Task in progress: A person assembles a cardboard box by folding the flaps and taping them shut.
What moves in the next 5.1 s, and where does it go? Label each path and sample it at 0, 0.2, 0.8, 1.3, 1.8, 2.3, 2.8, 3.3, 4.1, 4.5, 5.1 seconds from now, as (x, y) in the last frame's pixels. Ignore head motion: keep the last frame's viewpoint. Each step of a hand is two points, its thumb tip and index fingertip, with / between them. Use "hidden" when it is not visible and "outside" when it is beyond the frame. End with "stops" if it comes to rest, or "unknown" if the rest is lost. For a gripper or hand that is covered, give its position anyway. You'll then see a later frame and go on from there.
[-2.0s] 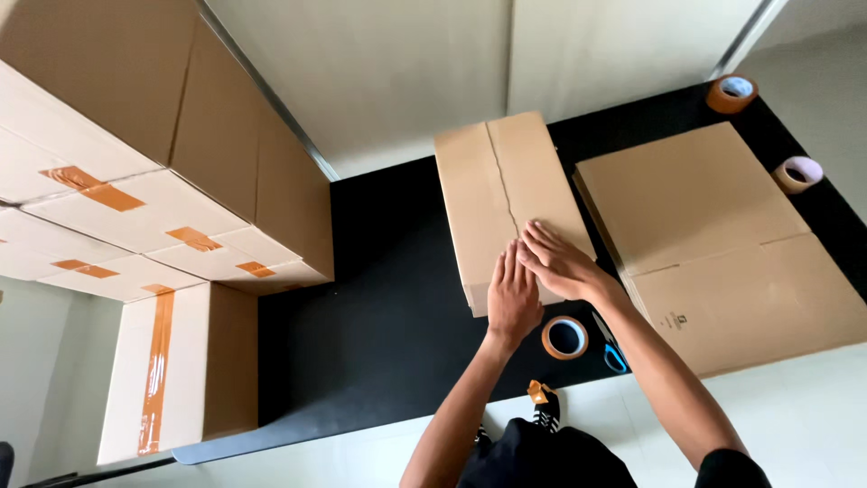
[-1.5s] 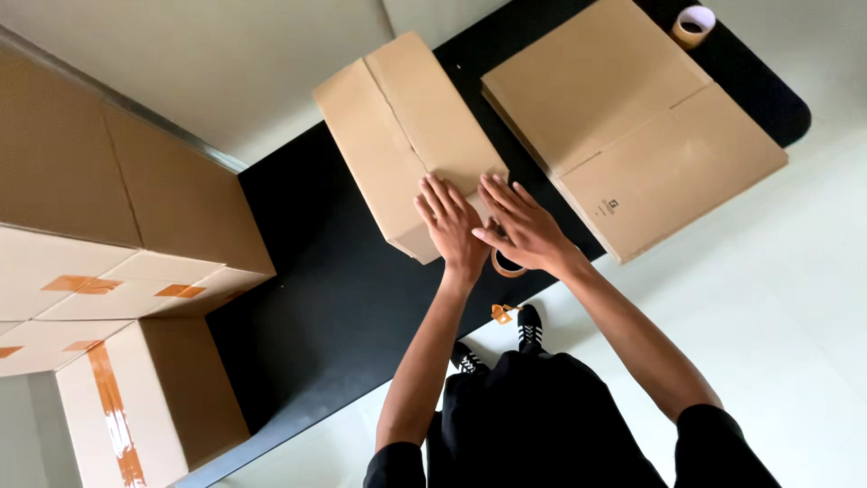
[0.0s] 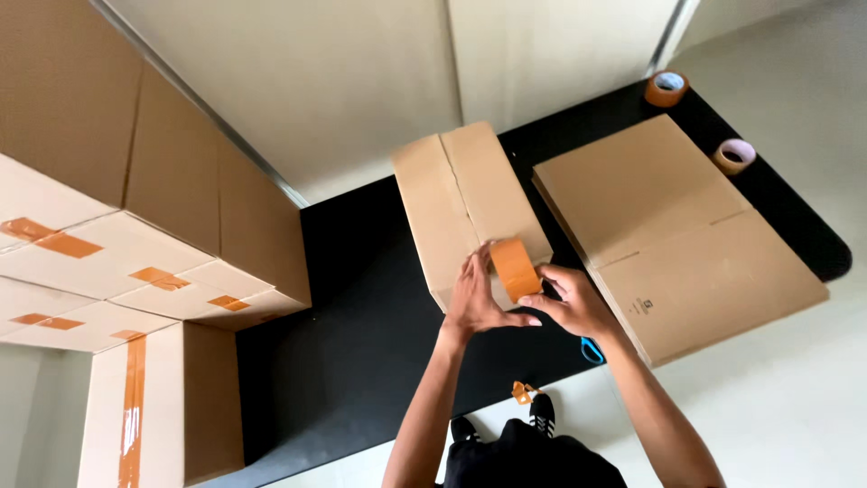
orange packing tape roll: (515, 270) (478, 271) (475, 265) (481, 267) (484, 264) (481, 264) (479, 264) (485, 264) (489, 262) (497, 268) (490, 295)
left hand: (537, 325)/(491, 243) (510, 307)/(460, 241) (503, 294)/(465, 252) (504, 298)/(465, 252) (504, 297)/(465, 250) (504, 292)/(466, 250) (502, 294)/(465, 252) (505, 295)/(466, 251) (512, 293)/(479, 253) (503, 288)/(476, 242) (496, 266)/(492, 266)
right hand: (518, 303)/(519, 287) (485, 298)/(487, 289) (483, 277)/(479, 265) (493, 275)/(494, 273) (495, 260)/(502, 265) (492, 267)/(501, 260) (489, 265)/(489, 264) (500, 257)/(506, 265) (512, 244)/(504, 261) (521, 229)/(517, 239) (484, 249)/(486, 252)

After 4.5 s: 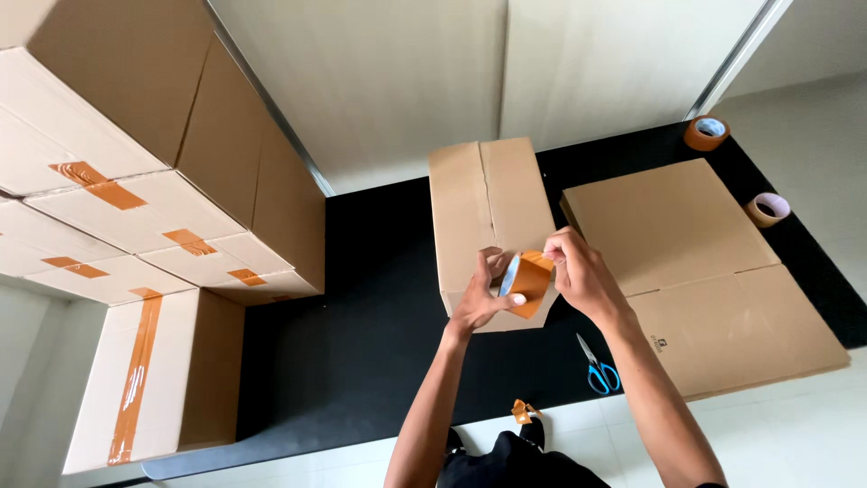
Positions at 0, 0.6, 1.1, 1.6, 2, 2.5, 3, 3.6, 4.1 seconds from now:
brown cardboard box: (490, 226) (490, 226) (490, 226) (490, 226) (493, 230) (464, 266) (464, 265) (500, 256) (501, 255)
orange packing tape roll: (526, 283) (515, 309) (516, 299) (506, 300) (505, 320) (563, 318) (479, 269) (449, 265) (477, 268)
left hand: (531, 304)/(507, 254) (528, 280)/(524, 279) (520, 264)/(516, 272) (510, 268)/(502, 266) (515, 287)/(508, 280) (564, 285)/(567, 286) (465, 237)/(465, 246) (418, 251)/(423, 254) (442, 254)/(451, 267)
right hand: (558, 247)/(553, 257) (516, 262)/(518, 265) (531, 263)/(541, 238) (541, 303)/(526, 275) (528, 272)/(548, 267) (540, 237)/(530, 219) (541, 233)/(531, 225) (550, 235)/(547, 209) (517, 258)/(495, 226)

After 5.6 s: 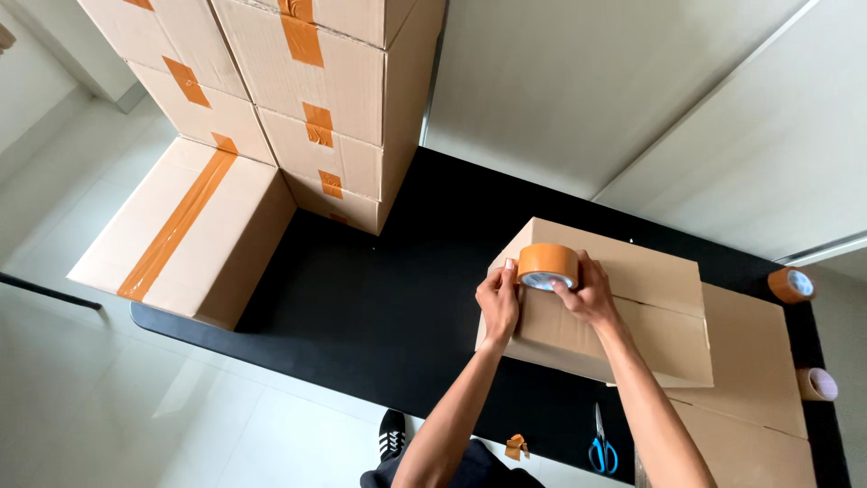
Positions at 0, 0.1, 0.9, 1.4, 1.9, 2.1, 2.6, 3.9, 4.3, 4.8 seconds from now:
brown cardboard box: (599, 301) (599, 301) (599, 301) (599, 301) (599, 301) (599, 301) (598, 299) (619, 311) stops
orange packing tape roll: (549, 267) (550, 269) (552, 269) (550, 269) (548, 266) (548, 266) (548, 264) (592, 249) (646, 267) (642, 289)
left hand: (513, 259)/(523, 274) (512, 261)/(521, 279) (512, 263)/(511, 260) (516, 266)/(513, 265) (510, 270)/(482, 264) (496, 275)/(477, 265) (506, 279)/(498, 278) (566, 304)/(553, 261) (577, 307)/(566, 263) (576, 308)/(562, 264)
right hand: (547, 281)/(567, 264) (546, 280)/(564, 264) (566, 278)/(570, 256) (567, 281)/(570, 257) (564, 279)/(567, 256) (563, 280)/(566, 258) (565, 279)/(567, 256) (601, 250)/(586, 220) (662, 269)/(651, 235) (657, 298)/(653, 262)

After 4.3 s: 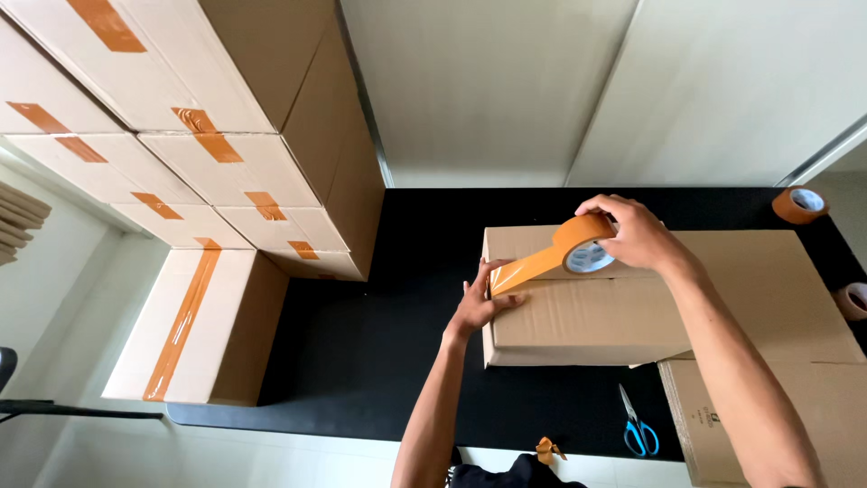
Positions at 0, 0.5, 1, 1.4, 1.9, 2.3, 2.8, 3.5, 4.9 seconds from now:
brown cardboard box: (589, 294) (588, 294) (590, 295) (584, 295) (593, 294) (589, 296) (598, 295) (601, 295) (558, 291)
orange packing tape roll: (585, 244) (598, 264) (545, 239) (523, 236) (604, 267) (604, 269) (607, 268) (639, 267) (612, 270)
left hand: (528, 302)/(514, 262) (529, 302)/(513, 264) (531, 304)/(512, 268) (529, 307)/(507, 268) (540, 308)/(521, 264) (531, 311)/(517, 267) (558, 318)/(535, 263) (569, 318)/(542, 265) (553, 312)/(522, 266)
right hand: (601, 242)/(579, 213) (616, 269)/(598, 237) (564, 228)/(535, 218) (542, 218)/(507, 214) (630, 274)/(609, 242) (616, 279)/(616, 242) (619, 276)/(630, 253) (653, 276)/(666, 254) (614, 276)/(649, 263)

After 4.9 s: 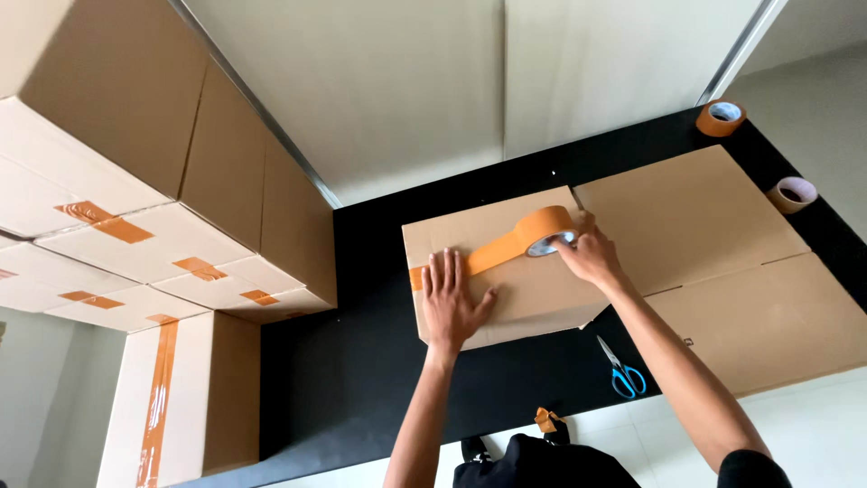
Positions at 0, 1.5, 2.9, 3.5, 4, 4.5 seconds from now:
brown cardboard box: (504, 266) (473, 271) stops
orange packing tape roll: (546, 232) (557, 235) (584, 244) stops
left hand: (496, 290)/(459, 253) (488, 298)/(437, 252) (484, 302)/(436, 256) (485, 300)/(440, 254) (517, 311)/(474, 255) (516, 325)/(481, 261)
right hand: (547, 239)/(578, 215) (569, 240)/(564, 246) (595, 240)/(591, 242) (577, 244)/(578, 254) (602, 262)/(632, 240) (472, 301)/(469, 260)

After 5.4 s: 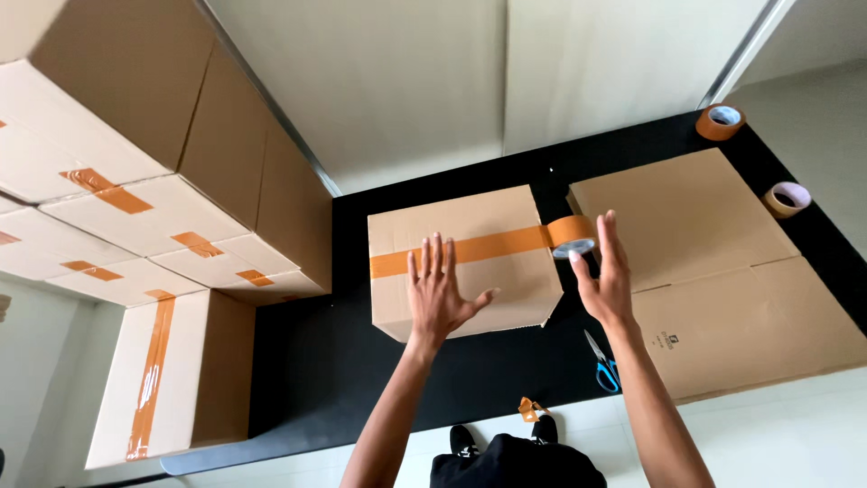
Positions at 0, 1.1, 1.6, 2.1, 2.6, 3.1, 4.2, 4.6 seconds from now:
brown cardboard box: (462, 262) (472, 263) (483, 239) (518, 224) (496, 234) (496, 236) (514, 242) (517, 244)
orange packing tape roll: (572, 237) (573, 235) (599, 215) (580, 158) (463, 175) (439, 189) (421, 228) (459, 212)
left hand: (495, 293)/(451, 239) (426, 308)/(376, 278) (452, 282)/(406, 247) (460, 293)/(424, 267) (440, 264)/(419, 238) (444, 211)/(415, 182) (454, 247)/(434, 237) (452, 254)/(430, 222)
right hand: (573, 255)/(601, 214) (530, 286)/(520, 282) (579, 241)/(563, 236) (546, 206)/(568, 175) (473, 223)/(508, 196) (465, 247)/(493, 205) (437, 235)/(431, 209) (473, 202)/(466, 188)

